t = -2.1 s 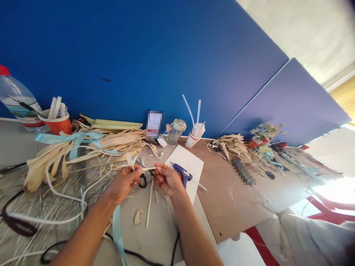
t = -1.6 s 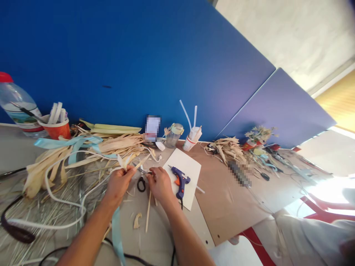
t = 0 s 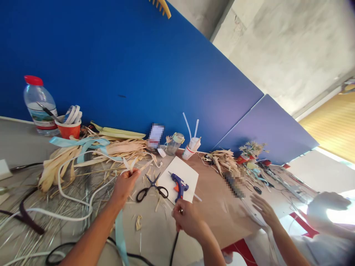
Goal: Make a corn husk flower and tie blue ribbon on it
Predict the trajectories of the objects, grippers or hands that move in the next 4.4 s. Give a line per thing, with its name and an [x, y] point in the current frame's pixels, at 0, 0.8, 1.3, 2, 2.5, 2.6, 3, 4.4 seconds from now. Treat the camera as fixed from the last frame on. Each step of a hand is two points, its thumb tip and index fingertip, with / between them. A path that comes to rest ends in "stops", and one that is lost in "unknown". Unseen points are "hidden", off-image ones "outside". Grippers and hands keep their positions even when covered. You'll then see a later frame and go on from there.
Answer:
corn husk flower: [130, 168] [132, 169] [135, 170] [138, 175] [137, 173] [136, 173] [129, 169] [134, 171]
long wooden stick: [171, 208] [151, 168] [156, 167] [159, 172] [163, 172] [165, 172] [161, 169] [154, 170]
left hand: [141, 171]/[139, 176] [142, 172]/[141, 176] [144, 173]/[142, 177] [147, 177]/[147, 182] [146, 177]/[145, 183] [144, 176]/[142, 182] [138, 172]/[136, 179] [143, 174]/[141, 179]
right hand: [176, 211]/[172, 214] [152, 169]/[151, 180] [153, 170]/[149, 177] [155, 169]/[155, 185] [160, 166]/[161, 184] [165, 164]/[165, 181] [159, 166]/[154, 170] [151, 170]/[149, 180]

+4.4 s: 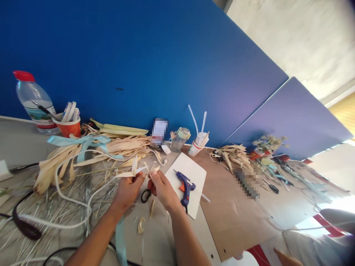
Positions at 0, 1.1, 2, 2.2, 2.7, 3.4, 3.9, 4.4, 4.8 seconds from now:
corn husk flower: [134, 171] [136, 174] [128, 169] [130, 169] [141, 174] [141, 172] [148, 171] stops
long wooden stick: [151, 176] [157, 177] [158, 189] [154, 200] stops
left hand: [144, 175]/[142, 180] [147, 178]/[145, 182] [140, 170]/[139, 175] [142, 171]/[141, 174] [152, 176]/[152, 180] [150, 176]/[151, 175] [151, 175]/[152, 178] stops
right hand: [152, 171]/[151, 181] [157, 168]/[159, 185] [166, 166]/[159, 172] [164, 168]/[162, 170] [155, 172]/[155, 177] [171, 168]/[173, 169] [168, 174]/[169, 174] [161, 176]/[162, 176] [161, 173]/[161, 173]

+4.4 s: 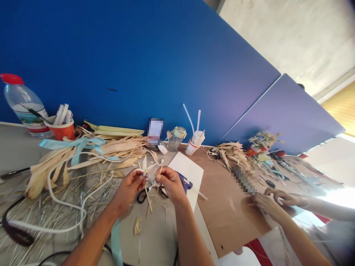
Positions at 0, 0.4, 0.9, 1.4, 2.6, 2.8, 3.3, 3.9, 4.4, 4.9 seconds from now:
corn husk flower: [145, 169] [145, 170] [147, 172] [151, 175] [153, 178] stops
left hand: [146, 175]/[145, 178] [145, 173]/[145, 178] [148, 177]/[147, 174] [151, 180]/[150, 180] [153, 184]/[151, 185] stops
right hand: [156, 176]/[157, 176] [156, 173]/[157, 173] [159, 168]/[159, 170] [158, 170]/[158, 172] [159, 172]/[159, 174] stops

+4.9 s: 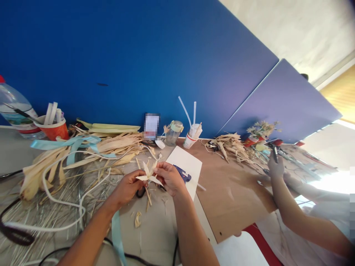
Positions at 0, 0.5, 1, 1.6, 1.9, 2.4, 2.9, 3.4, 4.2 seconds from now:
corn husk flower: [149, 175] [147, 175] [144, 171] [139, 172] [140, 173] [138, 169] [140, 172] [139, 171] [138, 169]
blue hot glue gun: [184, 174] [184, 174] [179, 179] [194, 169] [177, 166] [174, 156] [177, 161] [171, 170] [168, 170]
left hand: [150, 181]/[148, 181] [148, 180]/[145, 178] [145, 176]/[143, 176] [143, 176]/[140, 181] [142, 177]/[139, 180] [141, 175]/[139, 182] [141, 176]/[138, 180] [142, 173]/[139, 179] [140, 173]/[138, 177]
right hand: [153, 169]/[156, 168] [182, 172]/[181, 174] [184, 178]/[186, 188] [192, 175]/[192, 175] [184, 174]/[174, 170] [175, 168]/[166, 164] [174, 173]/[165, 166] [170, 178]/[166, 180] [165, 179]/[165, 183]

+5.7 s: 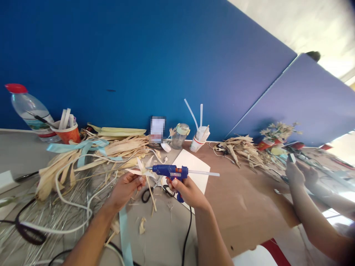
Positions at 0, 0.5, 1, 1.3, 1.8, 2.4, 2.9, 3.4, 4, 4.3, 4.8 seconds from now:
blue hot glue gun: [174, 174] [172, 174] [173, 175] [173, 175] [172, 175] [174, 174] [173, 174] [173, 175] [173, 175] [174, 175] [186, 175]
right hand: [172, 178]/[171, 186] [171, 180]/[169, 187] [172, 180]/[171, 190] [175, 180]/[173, 188] [172, 181]/[171, 190] [175, 179]/[171, 187] [174, 179]/[172, 189] [173, 180]/[172, 190] [174, 180]/[173, 191] [178, 181]/[169, 186] [187, 170]/[180, 174]

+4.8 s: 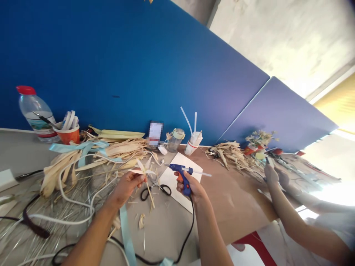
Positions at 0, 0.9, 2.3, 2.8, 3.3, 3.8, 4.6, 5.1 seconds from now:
corn husk flower: [144, 171] [147, 176] [149, 175] [154, 176] [155, 176] [154, 178] [155, 178] [156, 175]
blue hot glue gun: [183, 173] [177, 181] [182, 182] stops
left hand: [146, 176]/[145, 179] [149, 180]/[147, 181] [150, 179]/[149, 180] [153, 180]/[152, 182] [153, 177]/[151, 183] [154, 180]/[148, 183] [155, 181]/[148, 184] [152, 179]/[152, 177]
right hand: [184, 169]/[177, 174] [178, 181]/[174, 181] [153, 182]/[149, 180] [154, 180]/[156, 181] [154, 179]/[155, 180] [153, 180]/[155, 182] [153, 181]/[158, 175] [157, 179]/[164, 174]

